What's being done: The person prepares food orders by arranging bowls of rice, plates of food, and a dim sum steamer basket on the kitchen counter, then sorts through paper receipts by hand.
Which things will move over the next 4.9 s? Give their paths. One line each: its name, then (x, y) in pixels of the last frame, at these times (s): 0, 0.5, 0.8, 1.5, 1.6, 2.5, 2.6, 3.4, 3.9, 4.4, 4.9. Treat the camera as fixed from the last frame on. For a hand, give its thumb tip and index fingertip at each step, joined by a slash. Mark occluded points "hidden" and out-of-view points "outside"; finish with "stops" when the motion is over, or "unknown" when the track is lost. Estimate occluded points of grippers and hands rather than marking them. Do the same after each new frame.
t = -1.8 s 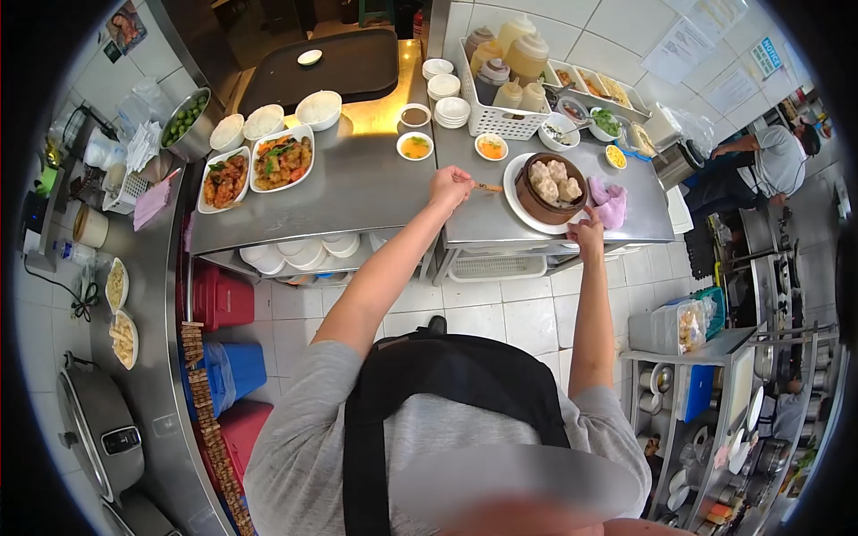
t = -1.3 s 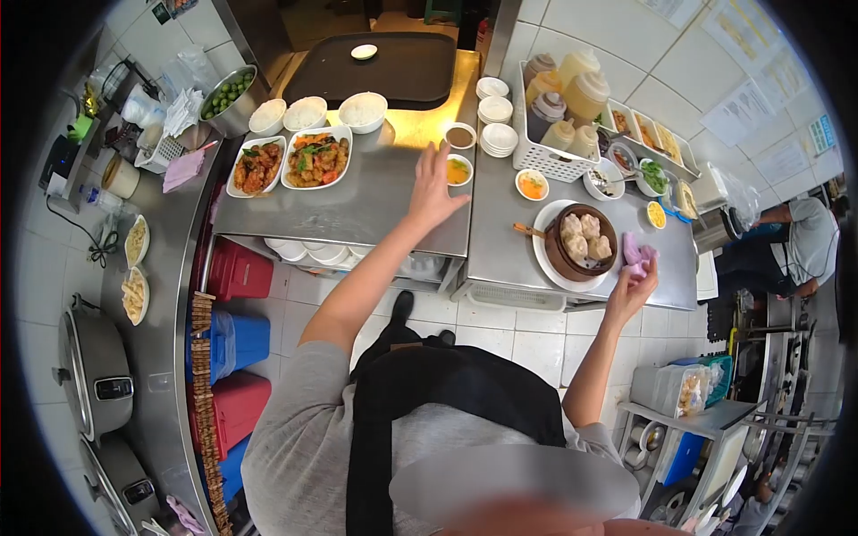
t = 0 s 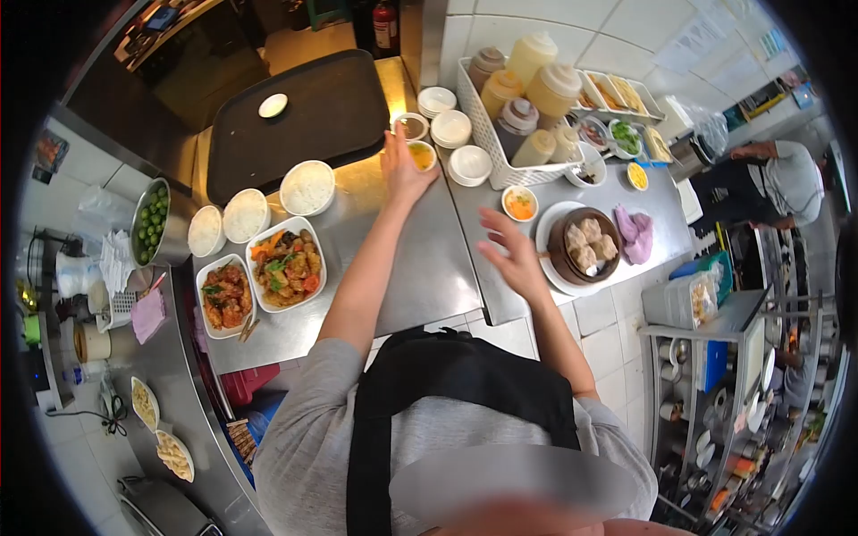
wooden clothespin: (532, 256) (532, 256) (488, 263) hidden hidden hidden hidden hidden hidden hidden hidden
bamboo dim sum steamer on a white plate: (585, 247) (582, 246) (548, 288) (465, 253) stops
crumpled purple cloth: (634, 234) (634, 234) (634, 234) (627, 223) (621, 216) (245, 452) (233, 448) (190, 402) (174, 393) (194, 437) (198, 442)
left hand: (435, 168)/(396, 124) (539, 292)/(541, 283) (507, 306)/(488, 287) (422, 304)/(376, 286) (451, 328)/(403, 304) (244, 463)/(234, 458) (233, 459)/(224, 455) (183, 414)/(174, 411) (178, 406)/(160, 399) (192, 454)/(179, 453) (180, 391)/(163, 388)
right hand: (488, 241)/(492, 210) (610, 253)/(607, 235) (576, 303)/(579, 289) (622, 233)/(634, 219) (621, 231)/(632, 217) (187, 78)/(179, 49) unknown

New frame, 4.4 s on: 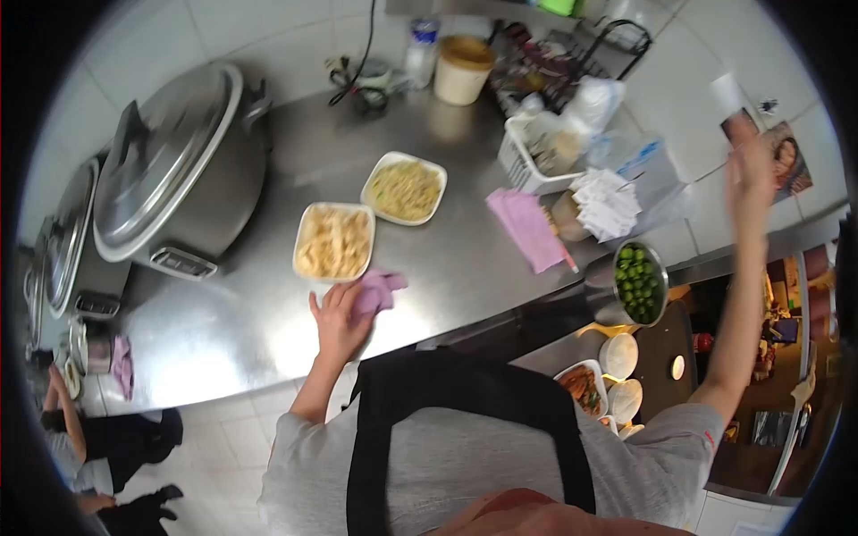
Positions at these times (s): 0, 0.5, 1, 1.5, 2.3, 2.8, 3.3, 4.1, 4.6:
printed order ticket: (728, 96) (462, 277) (463, 277) (639, 163) (605, 201) stops
left hand: (368, 314)/(365, 291) (458, 300)/(457, 265) (456, 301)/(455, 267) (459, 292)/(451, 252) (457, 291)/(447, 247) (460, 289)/(447, 245) unknown
right hand: (736, 152)/(733, 125) (482, 306)/(477, 294) (491, 281)/(493, 274) (637, 184)/(647, 156) unknown

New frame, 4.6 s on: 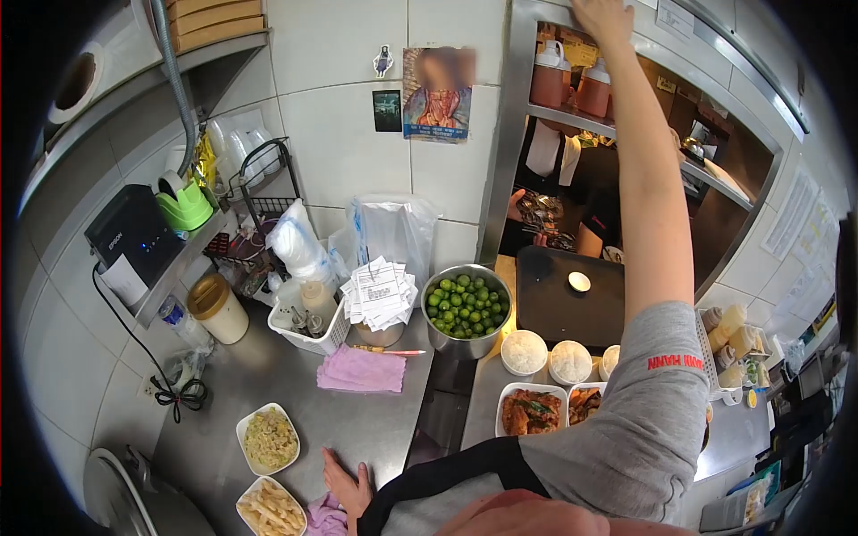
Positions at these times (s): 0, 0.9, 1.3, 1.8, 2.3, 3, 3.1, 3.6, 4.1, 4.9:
left hand: (362, 467)/(322, 450) (364, 466)/(324, 451) (365, 466)/(325, 451) (362, 466)/(323, 451) (358, 420)/(337, 400) (370, 321)/(363, 310) (369, 320)/(363, 309) (362, 306)/(362, 300) (363, 308)/(361, 295) (362, 313)/(353, 298)
right hand: outside outside outside (533, 0)/outside (381, 311)/(375, 296) (385, 288)/(382, 282) (387, 285)/(384, 280) (391, 275)/(385, 273) (381, 289)/(377, 282) (384, 287)/(380, 278)

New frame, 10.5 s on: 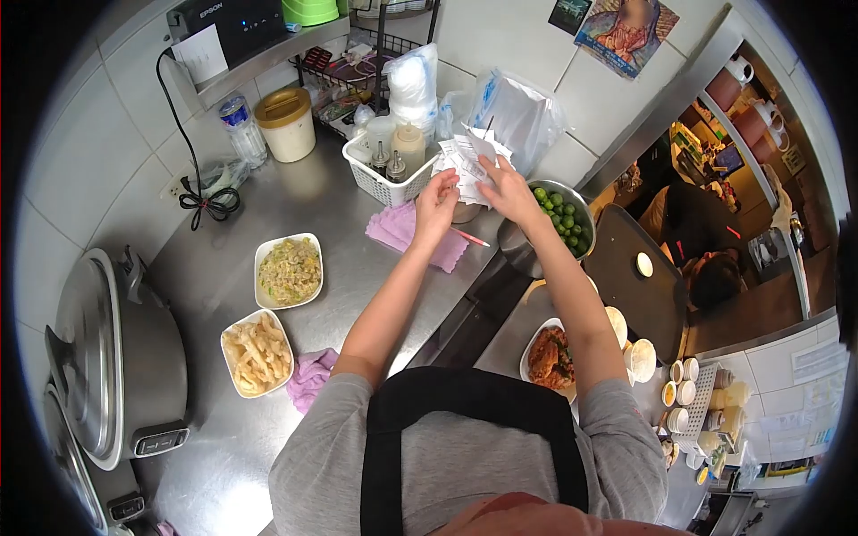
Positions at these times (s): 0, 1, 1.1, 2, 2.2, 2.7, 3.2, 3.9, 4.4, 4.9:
left hand: (455, 191)/(453, 170) (462, 183)/(459, 163) (462, 184)/(461, 167) (465, 186)/(466, 171) (470, 188)/(470, 170) (462, 192)/(464, 176) (459, 191)/(457, 173) (466, 191)/(463, 172) stops
right hand: (482, 183)/(484, 157) (485, 168)/(489, 162) (489, 167)/(492, 163) (496, 164)/(496, 160) (493, 170)/(489, 163) (482, 176)/(483, 164) (499, 168)/(496, 163) (493, 167)/(495, 161) (490, 179)/(489, 164) (483, 183)/(487, 161)

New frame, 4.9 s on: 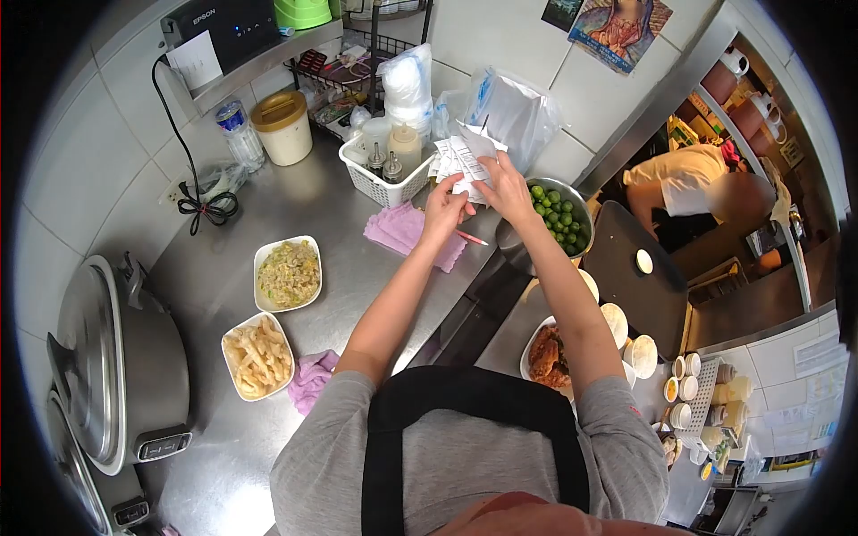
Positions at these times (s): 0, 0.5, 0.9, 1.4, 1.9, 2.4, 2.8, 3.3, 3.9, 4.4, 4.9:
bunch of paper receipts: (479, 142) (471, 142) (472, 140) (485, 112) (498, 89) (492, 102) (481, 119) (478, 111) (502, 123) (484, 121) (487, 116)
paper receipt with a pen mark: hidden hidden (477, 170) (482, 156) (480, 128) (421, 123) (402, 167) (406, 171) (401, 197) (469, 162) (490, 140)
left hand: (467, 191)/(465, 175) (474, 161)/(474, 170) (471, 165)/(469, 173) (473, 151)/(475, 153) (477, 124)/(481, 119) (411, 122)/(413, 113) (393, 170)/(393, 157) (397, 175)/(398, 161) (393, 201)/(396, 186) (460, 157)/(467, 153) (481, 117)/(479, 121)
right hand: (479, 182)/(483, 160) (495, 162)/(486, 155) (501, 151)/(487, 143) (502, 128)/(492, 119) (516, 107)/(514, 98) (510, 117)/(504, 103) (504, 124)/(488, 114) (487, 119)/(479, 110) (488, 133)/(480, 121) (502, 128)/(493, 113) (503, 99)/(502, 108)

